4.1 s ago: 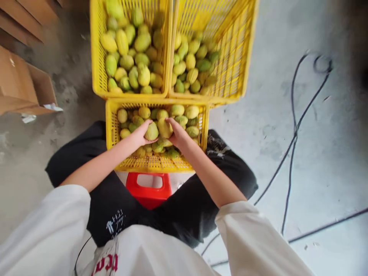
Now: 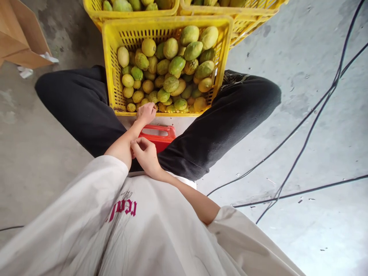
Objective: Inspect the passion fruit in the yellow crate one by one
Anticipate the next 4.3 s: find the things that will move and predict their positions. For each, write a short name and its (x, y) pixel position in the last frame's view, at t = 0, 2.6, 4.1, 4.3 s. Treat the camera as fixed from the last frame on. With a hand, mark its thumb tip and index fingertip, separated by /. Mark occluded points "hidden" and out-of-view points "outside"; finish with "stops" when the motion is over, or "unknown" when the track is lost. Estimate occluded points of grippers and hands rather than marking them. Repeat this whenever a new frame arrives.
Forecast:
right hand: (128, 140)/(132, 145) (158, 107)/(157, 107) (157, 107)/(156, 107) (153, 102)/(154, 100)

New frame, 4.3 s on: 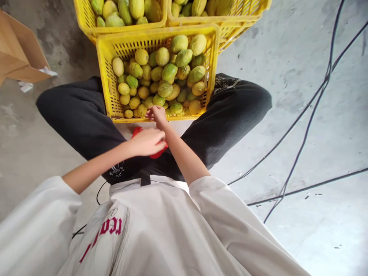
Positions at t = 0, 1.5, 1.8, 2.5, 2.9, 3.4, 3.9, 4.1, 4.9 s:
small smooth yellow passion fruit: hidden hidden hidden hidden (143, 85) (147, 56) (147, 51) (150, 47) (150, 49)
large wrinkled yellow passion fruit: hidden hidden hidden (173, 102) (173, 91) (170, 49) (170, 39) (174, 35) (176, 43)
left hand: (164, 143)/(162, 143) (143, 97)/(125, 83) (144, 106)/(132, 90) (146, 100)/(132, 95) (153, 88)/(147, 82) (148, 47)/(152, 44) (156, 32)/(153, 44) (153, 26)/(155, 40) (145, 29)/(158, 34)
right hand: (150, 108)/(150, 106) (160, 101)/(167, 92) (162, 99)/(169, 92) (162, 101)/(171, 97) (161, 90)/(165, 87) (168, 27)/(163, 38) (159, 13)/(158, 30) (173, 6)/(166, 24) (182, 9)/(166, 18)

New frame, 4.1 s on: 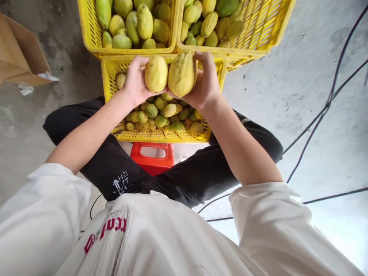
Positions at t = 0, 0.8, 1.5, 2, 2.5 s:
small smooth yellow passion fruit: (156, 74) (156, 78) (155, 79) (159, 75) (148, 71)
large wrinkled yellow passion fruit: (182, 74) (183, 77) (179, 77) (181, 79) (175, 73)
left hand: (160, 59)/(162, 65) (153, 61)/(165, 65) (157, 62)/(160, 60) (158, 58)/(165, 59) (150, 55)/(152, 53)
right hand: (184, 54)/(175, 61) (192, 52)/(174, 51) (192, 54)/(183, 51) (193, 57)/(185, 55) (185, 53)/(174, 57)

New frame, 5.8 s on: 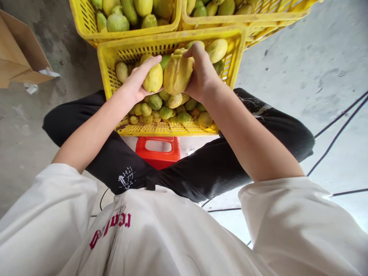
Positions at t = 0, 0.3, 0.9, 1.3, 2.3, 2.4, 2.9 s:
small smooth yellow passion fruit: (152, 77) (157, 77) (157, 79) (160, 81) (159, 90) (161, 88) (159, 83)
large wrinkled yellow passion fruit: (178, 72) (181, 71) (180, 76) (181, 79) (183, 84) (184, 81) (184, 74)
left hand: (158, 56)/(157, 59) (156, 58)/(161, 60) (164, 66)/(163, 65) (165, 70)/(161, 70) (158, 77)/(166, 77) (158, 77)/(164, 78) (162, 63)/(167, 68)
right hand: (181, 49)/(175, 53) (172, 48)/(174, 48) (168, 45)/(173, 60) (191, 57)/(190, 62) (185, 63)/(184, 69) (189, 59)/(184, 71) (189, 30)/(181, 59)

